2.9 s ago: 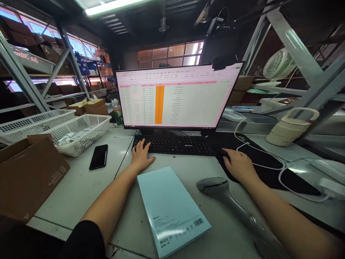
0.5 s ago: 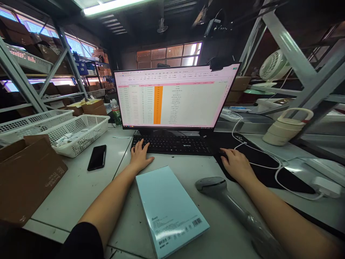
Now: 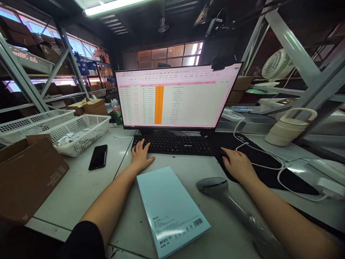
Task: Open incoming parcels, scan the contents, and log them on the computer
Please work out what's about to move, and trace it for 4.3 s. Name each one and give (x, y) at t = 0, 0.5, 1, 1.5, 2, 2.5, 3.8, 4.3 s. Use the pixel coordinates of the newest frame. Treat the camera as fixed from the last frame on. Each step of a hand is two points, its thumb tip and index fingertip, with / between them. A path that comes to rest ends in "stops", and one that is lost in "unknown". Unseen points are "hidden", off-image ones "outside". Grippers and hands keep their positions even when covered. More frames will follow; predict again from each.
right hand: (224, 156)/(221, 149) (223, 155)/(221, 148) (224, 156)/(221, 148) (223, 155)/(221, 148) (224, 156)/(222, 149) (224, 156)/(221, 148) (222, 156)/(225, 149) (220, 179)/(211, 155)

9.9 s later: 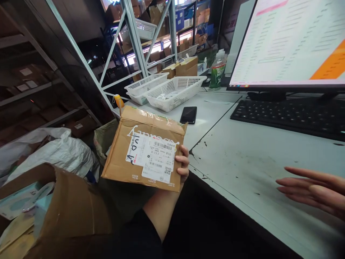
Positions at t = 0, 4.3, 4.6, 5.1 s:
patterned gray plastic parcel: hidden hidden (307, 172) (274, 155)
left hand: (161, 150)/(176, 142) (225, 168)/(237, 155) (243, 147)/(263, 143) (242, 151)/(238, 130)

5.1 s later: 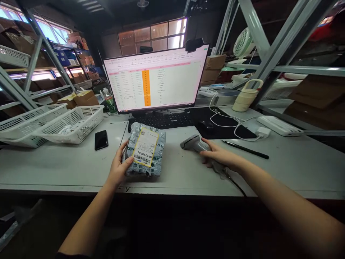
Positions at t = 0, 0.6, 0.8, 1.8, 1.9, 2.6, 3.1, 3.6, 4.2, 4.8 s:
gray barcode scanner: (202, 150) (180, 164) (182, 164) (187, 155) stops
patterned gray plastic parcel: (145, 150) (129, 141) (129, 141) (135, 146) (136, 146) (138, 146) (125, 151) (131, 164) (129, 163) (132, 165)
slim black utility knife: (246, 150) (246, 150) (246, 150) (246, 150) (246, 150) (230, 141) (210, 141) (168, 162) (159, 160) (143, 152)
left hand: (133, 156)/(128, 142) (131, 155)/(117, 142) (130, 155)/(116, 143) (128, 157)/(116, 146) (128, 157)/(116, 145) (129, 157)/(119, 145) (119, 166)/(130, 161) (87, 170)/(96, 157) (115, 164)/(110, 150) (120, 161)/(117, 162)
right hand: (199, 151)/(201, 137) (180, 173)/(175, 150) (184, 171)/(179, 149) (180, 131)/(180, 130) (179, 129)/(180, 128) (230, 145)/(228, 141) (200, 133)/(198, 132) (152, 159)/(155, 154) (147, 157)/(147, 151) (145, 150)/(144, 152)

